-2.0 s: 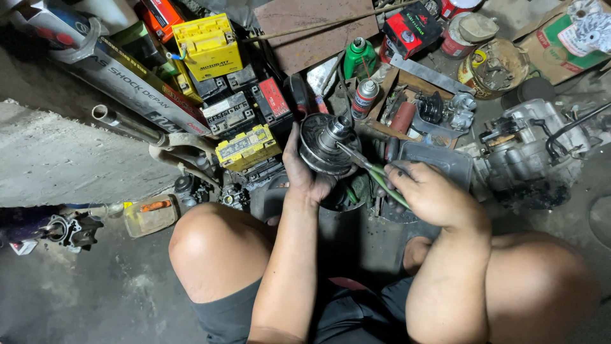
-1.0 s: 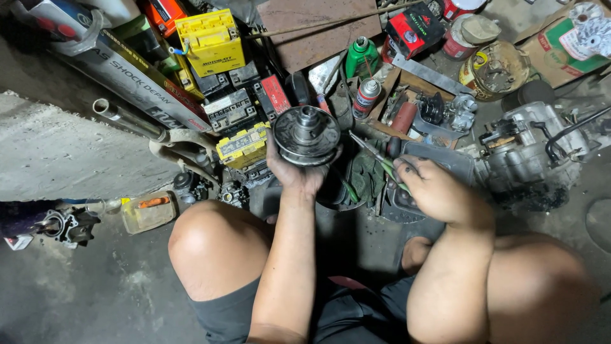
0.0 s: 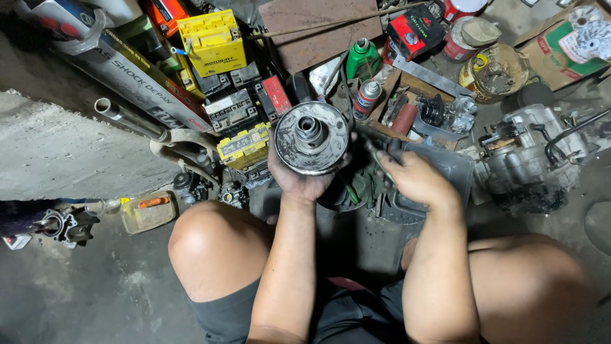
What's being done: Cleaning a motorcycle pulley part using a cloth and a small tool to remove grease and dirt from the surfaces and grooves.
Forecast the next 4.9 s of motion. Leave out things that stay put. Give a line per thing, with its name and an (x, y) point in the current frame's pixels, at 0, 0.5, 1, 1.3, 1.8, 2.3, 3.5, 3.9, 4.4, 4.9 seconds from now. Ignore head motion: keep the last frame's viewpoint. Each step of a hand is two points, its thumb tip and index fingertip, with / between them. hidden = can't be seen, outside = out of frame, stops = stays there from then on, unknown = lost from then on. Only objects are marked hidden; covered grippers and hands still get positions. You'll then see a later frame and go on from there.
metal pulley half with long shaft: (309, 134) (335, 159) (346, 169) (354, 148) (332, 135) (325, 143) (332, 155) (330, 153) (329, 152) (325, 150)
metal pulley half with slotted sleeve: (311, 138) (338, 162) (349, 169) (358, 152) (335, 133) (325, 139) (336, 149) (334, 147) (332, 147) (327, 144)
green-handled long-nose pliers: (379, 161) (392, 114) (408, 110) (432, 108) (405, 111) (381, 152) (380, 177) (379, 174) (376, 173) (373, 175)
left hand: (280, 131)/(315, 122) (297, 136)/(332, 132) (309, 131)/(353, 135) (298, 129)/(341, 118) (307, 155)/(322, 124) (281, 127)/(314, 112) (305, 125)/(336, 126) (301, 125)/(333, 124) (302, 127)/(328, 124) (295, 125)/(316, 120)
right hand: (381, 159)/(379, 171) (383, 147)/(395, 151) (384, 156)/(396, 134) (398, 143)/(420, 147) (370, 147)/(384, 141) (393, 165)/(383, 172) (412, 185)/(404, 183) (411, 183)/(400, 185) (412, 170)/(402, 189) (410, 172)/(395, 187)

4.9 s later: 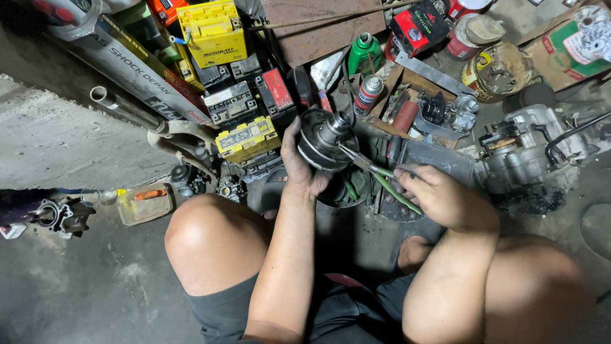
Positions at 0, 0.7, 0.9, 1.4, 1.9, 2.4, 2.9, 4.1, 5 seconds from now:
metal pulley half with long shaft: (327, 143) (300, 137) (307, 137) (314, 139) (333, 142) (338, 142) (340, 144) (323, 139) (341, 145)
metal pulley half with slotted sleeve: (329, 138) (300, 132) (307, 131) (314, 133) (333, 138) (339, 138) (341, 140) (323, 137) (359, 146)
green-handled long-nose pliers: (374, 171) (370, 169) (362, 175) (368, 165) (389, 150) hidden hidden (374, 196) (374, 196)
left hand: (297, 117)/(319, 113) (260, 128)/(283, 109) (267, 127)/(293, 106) (275, 126)/(299, 103) (295, 125)/(326, 113) (303, 125)/(331, 114) (304, 125)/(329, 105) (287, 127)/(308, 116) (343, 138)/(323, 102)
right hand: (412, 169)/(396, 184) (383, 166)/(377, 183) (366, 171)/(367, 187) (378, 164)/(376, 181) (394, 156)/(392, 176) (380, 167)/(391, 174) (376, 183)/(382, 186) (371, 153)/(370, 144) (340, 181)/(372, 110)

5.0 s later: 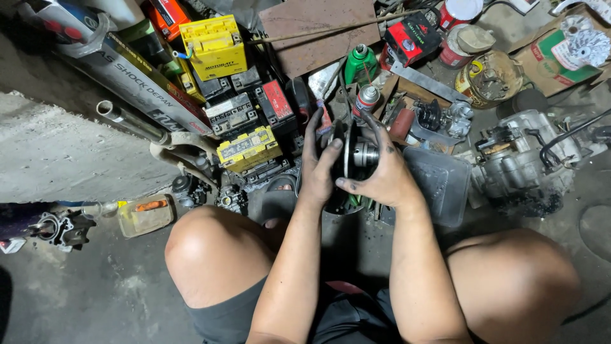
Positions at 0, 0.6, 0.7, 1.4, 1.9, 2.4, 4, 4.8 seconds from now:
metal pulley half with long shaft: (336, 151) (332, 148) (332, 146) (331, 151) (331, 151) (330, 146) (321, 153) (324, 156)
metal pulley half with slotted sleeve: (354, 152) (363, 154) (366, 153) (364, 156) (367, 157) (372, 155) (409, 166) (408, 170)
left hand: (338, 144)/(318, 110) (342, 152)/(314, 110) (342, 152)/(314, 109) (335, 146)/(317, 114) (335, 139)/(320, 117) (349, 158)/(322, 112) (281, 135)/(318, 121) (284, 136)/(320, 124)
right hand: (336, 186)/(366, 116) (347, 183)/(362, 124) (347, 181)/(364, 126) (344, 194)/(363, 122) (347, 194)/(364, 125) (374, 168)/(370, 130) (395, 199)/(379, 150) (419, 193)/(377, 128)

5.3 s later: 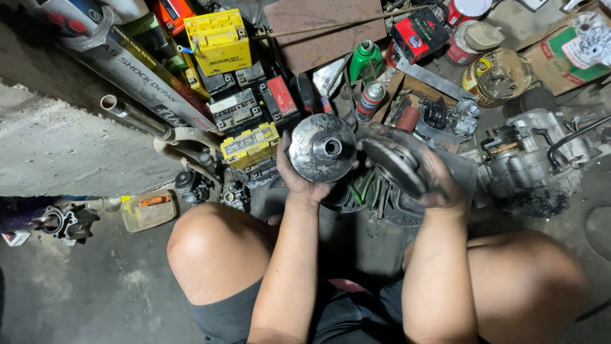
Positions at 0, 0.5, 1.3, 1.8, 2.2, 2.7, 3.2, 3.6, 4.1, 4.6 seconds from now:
metal pulley half with long shaft: (323, 148) (317, 146) (314, 140) (334, 144) (317, 139) (295, 138) (295, 137) (295, 138) stops
metal pulley half with slotted sleeve: (393, 164) (387, 157) (385, 146) (385, 148) (383, 147) (344, 156) (323, 168) (322, 169) (331, 166) (333, 169)
left hand: (285, 131)/(320, 120) (278, 133)/(310, 119) (311, 140)/(289, 111) (367, 161)/(305, 104) (341, 148)/(280, 105) (287, 138)/(253, 110) (284, 137)/(254, 110) (289, 136)/(257, 111) (288, 135)/(260, 114) (289, 134)/(263, 115)
right hand: (420, 208)/(381, 123) (380, 204)/(388, 125) (375, 186)/(389, 120) (380, 181)/(391, 122) (378, 178)/(389, 120) (327, 178)/(353, 125) (322, 185)/(327, 150) (321, 185)/(330, 153) (320, 183)/(342, 154) (323, 194)/(345, 154)

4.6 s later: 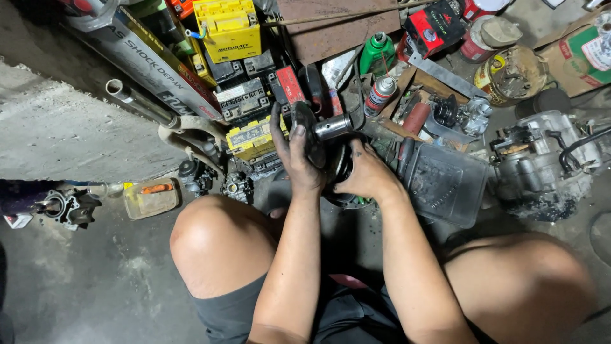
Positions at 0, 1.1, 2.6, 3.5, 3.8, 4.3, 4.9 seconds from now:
metal pulley half with long shaft: (310, 133) (312, 132) (314, 135) (316, 136) (314, 136) (317, 136) (323, 137)
small dark-handled scraping tool: (406, 157) (406, 157) (379, 149) (371, 146) (370, 145) (378, 141) (362, 150)
left hand: (301, 128)/(273, 106) (298, 125)/(274, 105) (304, 124)/(287, 104) (282, 124)/(304, 110) (281, 122)/(302, 111) (284, 122)/(305, 114) (289, 122)/(310, 115)
right hand: (330, 190)/(354, 150) (356, 190)/(374, 155) (383, 153)/(395, 145) (381, 148)/(387, 145) (382, 152)/(391, 152) (387, 144)/(397, 152) (379, 147)/(383, 150)

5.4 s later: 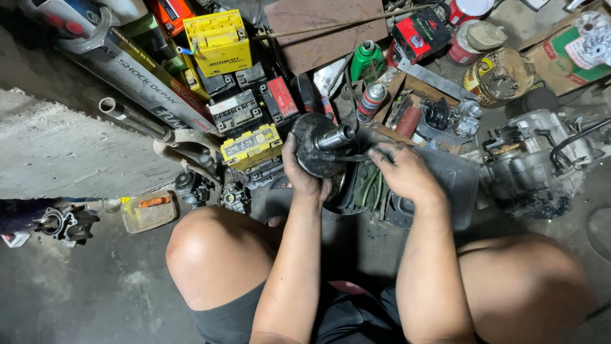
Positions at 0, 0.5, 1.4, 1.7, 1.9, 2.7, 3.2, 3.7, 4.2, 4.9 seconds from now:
metal pulley half with long shaft: (319, 145) (317, 145) (319, 138) (322, 129) (325, 130) (331, 139) (335, 133) (331, 139) (325, 142) (336, 150)
small dark-handled scraping tool: (355, 158) (357, 162) (361, 156) (354, 149) (353, 149) (352, 158) (353, 164) (362, 152) (366, 142) (376, 143)
left hand: (288, 132)/(307, 123) (285, 130)/(304, 118) (287, 128)/(306, 116) (292, 117)/(311, 104) (296, 116)/(314, 105) (302, 124)/(324, 114) (306, 122)/(324, 113) (298, 124)/(318, 115) (288, 128)/(313, 117) (310, 127)/(334, 121)
right hand: (379, 155)/(377, 160) (377, 154)/(374, 159) (379, 156)/(378, 155) (372, 155)/(368, 153) (361, 156)/(354, 151) (364, 165)/(360, 167) (365, 164)/(358, 165) (373, 153)/(370, 155) (374, 147)/(369, 147) (379, 147)/(377, 143)

